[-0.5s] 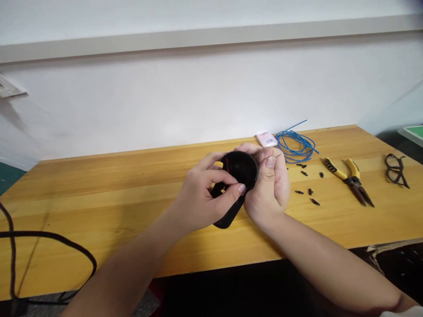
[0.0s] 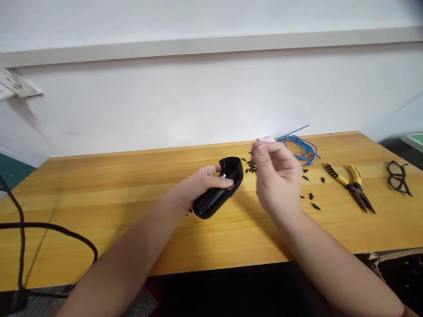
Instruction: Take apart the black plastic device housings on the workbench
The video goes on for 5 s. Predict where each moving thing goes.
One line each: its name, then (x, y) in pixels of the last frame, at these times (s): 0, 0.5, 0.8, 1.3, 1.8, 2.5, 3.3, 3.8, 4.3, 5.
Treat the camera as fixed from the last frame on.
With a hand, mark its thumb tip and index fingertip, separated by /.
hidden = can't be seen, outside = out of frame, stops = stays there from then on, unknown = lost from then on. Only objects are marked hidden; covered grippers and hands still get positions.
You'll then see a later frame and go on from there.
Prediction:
black plastic device housing: (220, 188) (209, 182) (210, 183) (210, 185) (210, 192) (225, 193) (230, 187) (234, 183) (234, 181) (228, 177)
left hand: (237, 183)/(233, 177) (224, 174)/(223, 179) (223, 177)/(224, 181) (225, 182)/(230, 179) (225, 192)/(231, 177) unknown
right hand: (257, 148)/(254, 151) (228, 188)/(226, 175) (224, 188)/(226, 185) (225, 185)/(224, 186) (223, 199)/(230, 152) (231, 220)/(230, 175) (228, 209)/(238, 171) (229, 206)/(238, 163) (228, 207)/(236, 158) (223, 202)/(235, 163)

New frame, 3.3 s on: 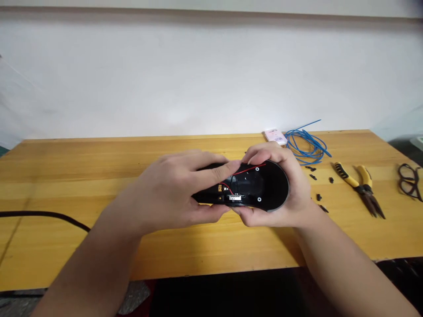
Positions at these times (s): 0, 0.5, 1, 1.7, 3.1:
black plastic device housing: (238, 186) (244, 181) (243, 180) (237, 174) (231, 211)
left hand: (223, 202)/(244, 171) (228, 206)/(244, 174) (229, 203)/(247, 168) (224, 196)/(240, 147) (251, 193)/(251, 201)
right hand: (233, 211)/(251, 168) (235, 208)/(253, 157) (233, 210)/(249, 151) (227, 203)/(245, 157) (246, 227)/(224, 159)

